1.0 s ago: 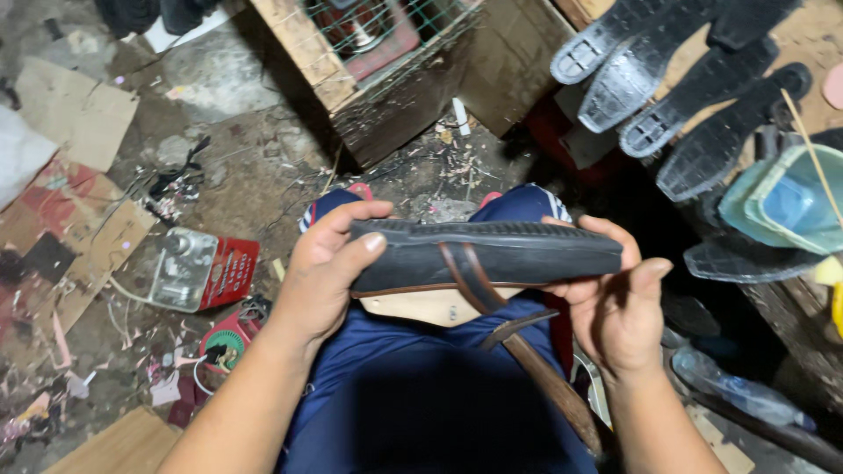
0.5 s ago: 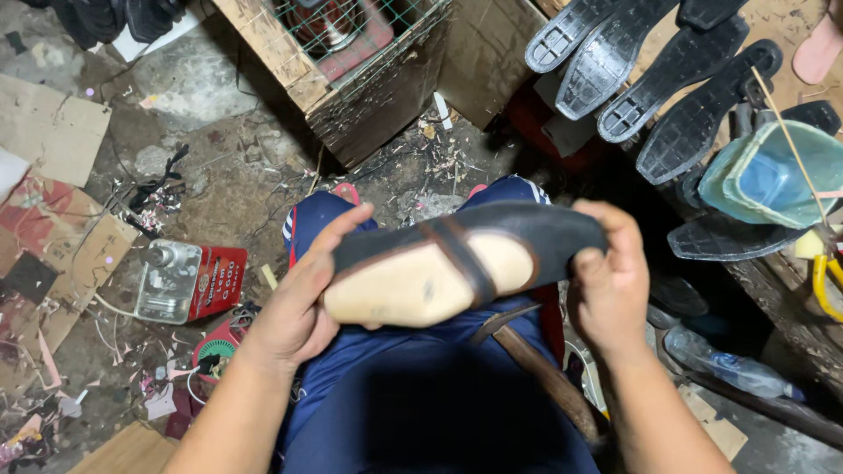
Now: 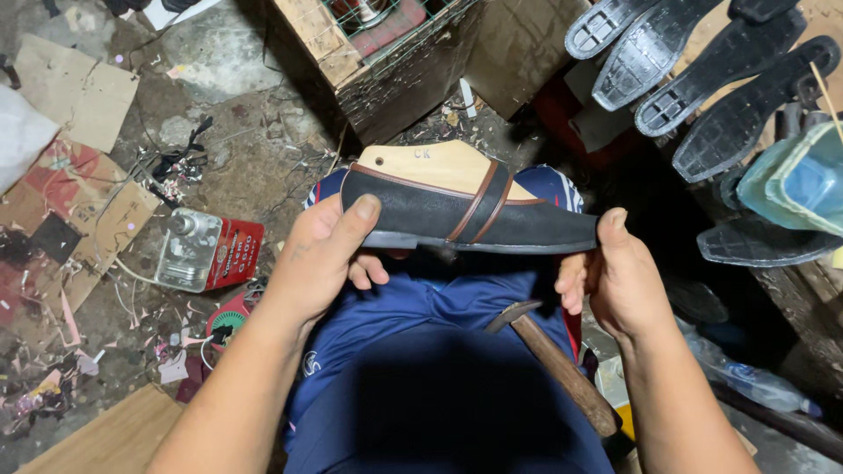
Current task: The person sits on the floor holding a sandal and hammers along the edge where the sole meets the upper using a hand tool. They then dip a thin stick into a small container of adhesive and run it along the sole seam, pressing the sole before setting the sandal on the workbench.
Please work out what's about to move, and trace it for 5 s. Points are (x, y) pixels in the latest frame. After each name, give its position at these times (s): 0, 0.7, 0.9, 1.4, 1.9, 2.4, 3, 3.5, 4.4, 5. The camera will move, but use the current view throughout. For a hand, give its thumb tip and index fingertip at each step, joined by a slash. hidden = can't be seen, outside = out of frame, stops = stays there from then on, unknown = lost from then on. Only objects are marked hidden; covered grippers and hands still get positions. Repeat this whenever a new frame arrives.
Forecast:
black shoe with brown strap on a last: (468, 211) (457, 223) (457, 221) (457, 220) (489, 213) (480, 237) (406, 225) (379, 203) (437, 219) (447, 208)
left hand: (367, 200)/(390, 219) (349, 195)/(387, 228) (345, 201)/(383, 233) (362, 223)/(379, 208) (433, 277)/(414, 159) (433, 274)/(367, 152) (408, 255)/(365, 154) (418, 274)/(399, 199) (352, 217)/(322, 153) (397, 249)/(349, 199)
right hand: (623, 210)/(566, 259) (617, 223)/(565, 286) (611, 223)/(558, 287) (623, 223)/(547, 239) (625, 215)/(556, 201) (680, 214)/(591, 175) (600, 232)/(534, 204) (543, 260)/(521, 241) (563, 269)/(530, 212) (505, 287)/(454, 237)

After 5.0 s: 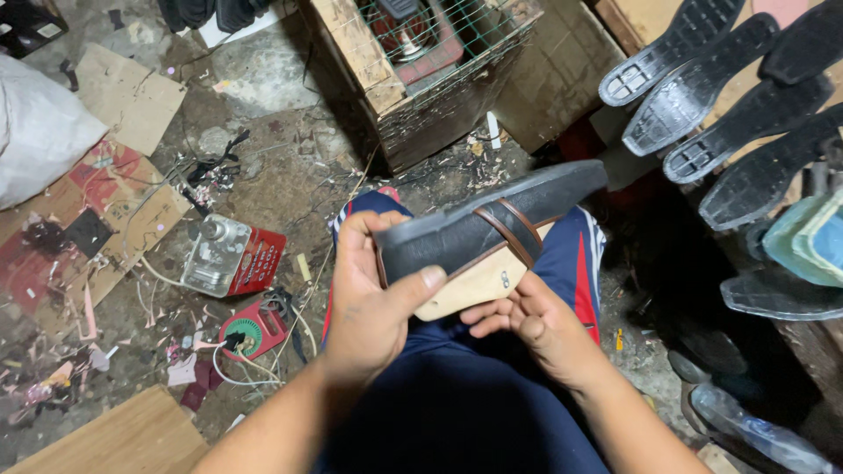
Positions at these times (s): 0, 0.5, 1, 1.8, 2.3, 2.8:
black shoe with brown strap on a last: (485, 240) (516, 179) (551, 172) outside hidden hidden
left hand: (437, 275)/(395, 224) (468, 304)/(441, 228) (468, 267)/(474, 221) (414, 211)/(400, 182) (412, 209)/(396, 181) (416, 226)/(408, 199)
right hand: (537, 321)/(484, 266) (571, 329)/(524, 225) (612, 260)/(568, 190) unknown

